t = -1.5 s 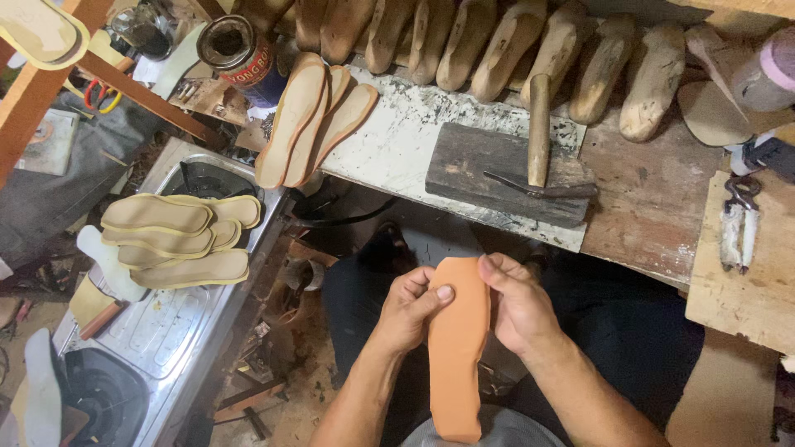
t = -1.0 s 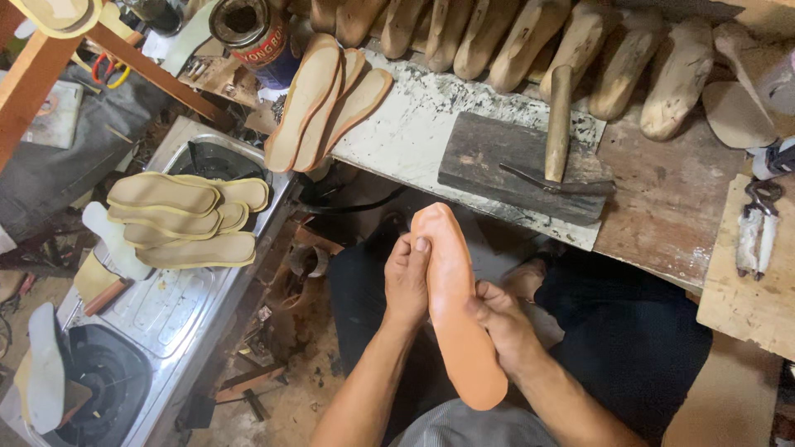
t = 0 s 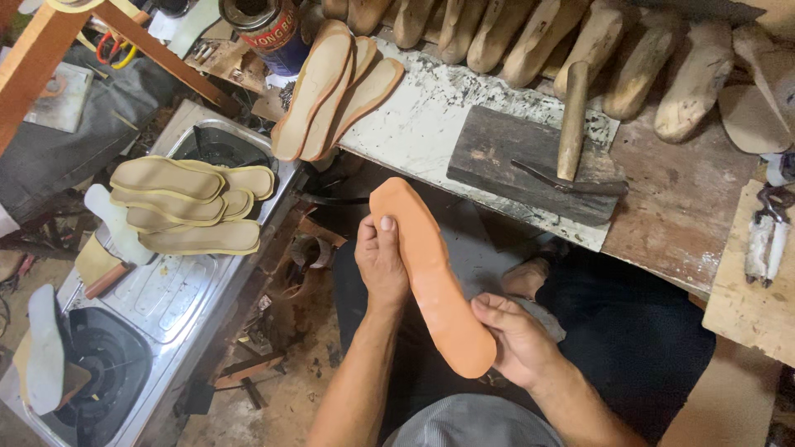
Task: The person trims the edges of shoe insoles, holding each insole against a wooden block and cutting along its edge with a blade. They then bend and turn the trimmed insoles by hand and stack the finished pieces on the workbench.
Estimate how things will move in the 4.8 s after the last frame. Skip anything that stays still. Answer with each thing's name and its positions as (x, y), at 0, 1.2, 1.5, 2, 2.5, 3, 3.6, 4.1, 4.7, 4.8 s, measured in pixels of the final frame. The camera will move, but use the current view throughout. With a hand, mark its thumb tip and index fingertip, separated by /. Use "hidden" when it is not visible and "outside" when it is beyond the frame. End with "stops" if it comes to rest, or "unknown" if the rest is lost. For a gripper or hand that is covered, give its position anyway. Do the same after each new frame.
orange and beige insole: (432, 278) (432, 317) (436, 316) (449, 328) (469, 316) (471, 325) (462, 333) (459, 330) (463, 343) (471, 350)
left hand: (385, 219)/(392, 217) (473, 347)/(466, 327) (467, 337)/(461, 319) (469, 349)/(470, 335) (466, 328)/(464, 316) (469, 343)/(460, 331) (473, 343)/(473, 335) (467, 340)/(472, 333) (469, 305)/(464, 294) (468, 306)/(464, 293)
right hand: (479, 302)/(473, 310) (484, 314)/(480, 318) (486, 337)/(493, 322) (508, 320)/(495, 329) (494, 349)/(497, 320) (477, 357)/(490, 342) (496, 343)/(495, 345) (476, 351)/(488, 342) (480, 326)/(488, 308) (483, 317)/(486, 307)

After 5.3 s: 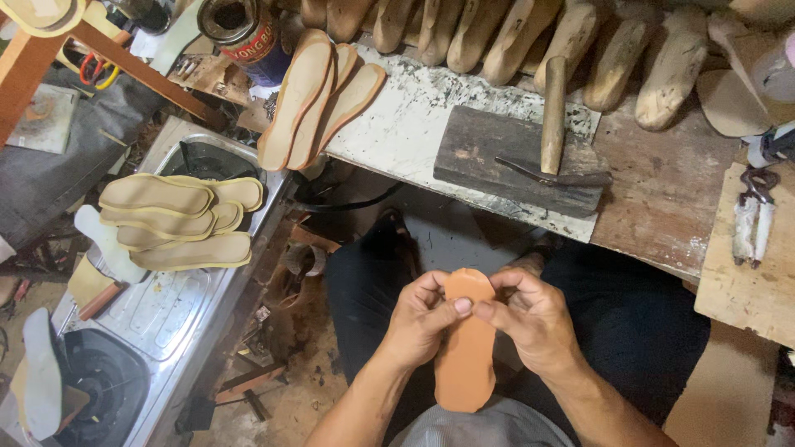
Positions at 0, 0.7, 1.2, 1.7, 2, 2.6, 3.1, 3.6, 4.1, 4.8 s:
orange and beige insole: (466, 343) (465, 339) (460, 339) (457, 342) (463, 350) (460, 338) (453, 336) (459, 341) (449, 320) (457, 329)
left hand: (466, 300)/(461, 291) (468, 309)/(464, 296) (467, 314)/(464, 298) (461, 320)/(464, 311) (458, 321)/(460, 314) (462, 324)/(465, 315) (441, 296)/(444, 286) (436, 274)/(443, 267) (419, 253)/(426, 242) (448, 277)/(457, 261)
right hand: (486, 304)/(487, 294) (481, 306)/(482, 295) (482, 310)/(483, 301) (487, 316)/(492, 312) (498, 307)/(493, 312) (488, 323)/(490, 316) (493, 299)/(477, 297) (483, 298)/(475, 297) (462, 313)/(463, 306) (475, 289)/(467, 295)

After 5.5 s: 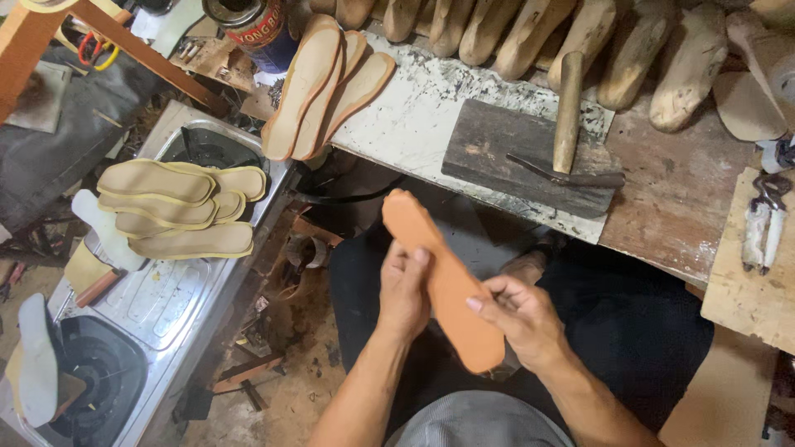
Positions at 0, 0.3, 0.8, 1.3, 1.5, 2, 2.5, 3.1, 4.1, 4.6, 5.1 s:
orange and beige insole: (445, 281) (446, 271) (436, 263) (424, 257) (431, 260) (423, 257) (443, 253) (474, 307) (475, 334) (475, 337) (473, 315)
left hand: (428, 252)/(431, 240) (462, 305)/(471, 284) (451, 289)/(459, 270) (444, 279)/(446, 263) (442, 279)/(448, 263) (435, 273)/(442, 256) (474, 316)/(485, 294) (483, 321)/(478, 306) (474, 310)/(470, 298) (466, 314)/(460, 302) (475, 324)/(473, 314)
right hand: (475, 302)/(474, 296) (490, 287)/(487, 286) (492, 289)/(488, 289) (485, 295)/(483, 290) (498, 289)/(491, 289) (504, 288)/(488, 290) (493, 287)/(502, 277) (493, 317)/(497, 311) (488, 316)/(491, 303) (509, 301)/(496, 302) (490, 329)/(496, 322)

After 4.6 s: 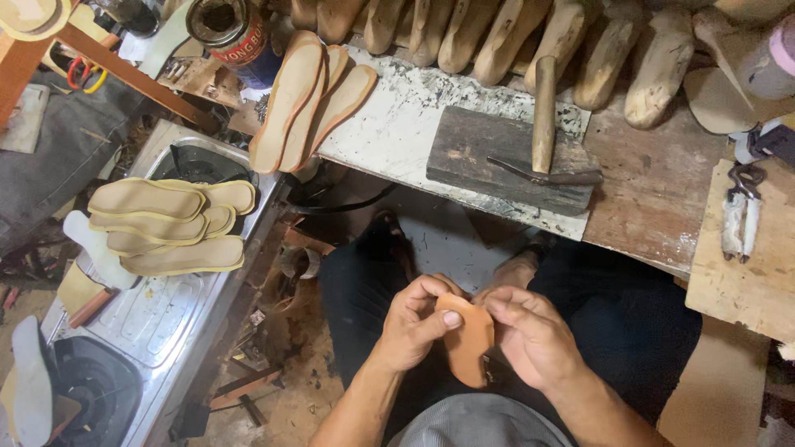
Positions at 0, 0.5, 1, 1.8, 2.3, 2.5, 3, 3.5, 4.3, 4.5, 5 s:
orange and beige insole: (467, 339) (464, 317) (467, 332) (476, 340) (463, 328) (467, 321) (467, 323) (460, 318) (406, 207) (410, 199) (414, 195)
wooden-handled hammer: (544, 124) (544, 124) (544, 124) (544, 124) (544, 124) (544, 124) (544, 124) (544, 124) (549, 123) (573, 114) (497, 60)
left hand: (457, 316)/(451, 304) (466, 325)/(464, 315) (463, 328)/(461, 317) (459, 310)/(458, 298) (420, 278)/(423, 270) (436, 264)/(439, 231) (447, 261)/(449, 237) (447, 252)/(446, 231) (436, 158)/(440, 147) (442, 148)/(444, 136) (443, 152)/(444, 142)
right hand: (500, 301)/(487, 303) (481, 330)/(487, 322) (501, 310)/(489, 316) (490, 307)/(486, 303) (479, 324)/(462, 309) (474, 330)/(467, 303) (472, 326)/(468, 308) (467, 321)/(464, 307) (525, 163)/(562, 158) (573, 119)/(565, 132) (471, 117)/(506, 90)

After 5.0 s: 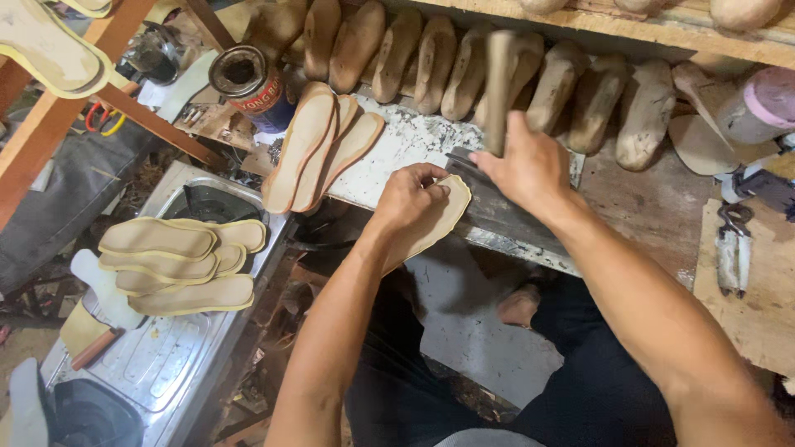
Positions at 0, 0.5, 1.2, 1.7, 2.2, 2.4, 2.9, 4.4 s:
orange and beige insole: (419, 231) (416, 230) (415, 227) (412, 230) (411, 215) (417, 211) (420, 213) (432, 208)
wooden-handled hammer: (497, 109) (455, 118) (470, 110) (452, 132) (537, 113) (499, 114) (489, 123) (467, 129)
left hand: (446, 190)/(446, 180) (448, 190)/(444, 179) (449, 189)/(444, 183) (450, 189)/(440, 187) (445, 198)/(435, 183) (455, 196)/(441, 183) (457, 197)/(433, 187) (454, 203)/(432, 191)
right hand: (472, 158)/(505, 133) (464, 167)/(487, 135) (468, 166)/(495, 133) (465, 176)/(488, 147) (498, 156)/(521, 142) (481, 173)/(513, 143) (484, 172)/(510, 148) (474, 174)/(496, 149)

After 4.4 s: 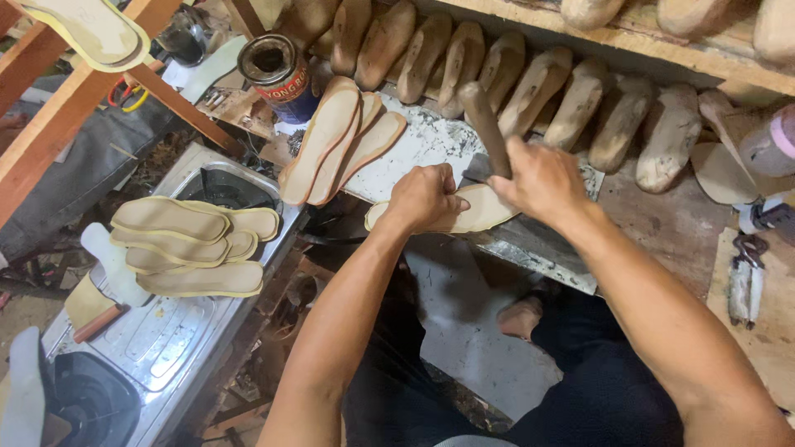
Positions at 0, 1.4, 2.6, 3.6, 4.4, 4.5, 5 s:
orange and beige insole: (445, 212) (467, 226) (471, 225) (512, 206) (517, 216) (523, 216) (521, 241)
wooden-handled hammer: (489, 137) (514, 156) (493, 168) (497, 151) (498, 162) (494, 150) (489, 147)
left hand: (467, 209)/(447, 195) (462, 222)/(456, 196) (448, 229)/(445, 216) (465, 215)/(453, 206) (464, 213)/(451, 208) (466, 208)/(451, 203) (470, 207)/(455, 202)
right hand: (490, 182)/(515, 159) (503, 200)/(530, 190) (495, 202)/(513, 177) (492, 197)/(515, 179) (493, 207)/(517, 188) (482, 198)/(508, 179) (476, 197)/(502, 178)

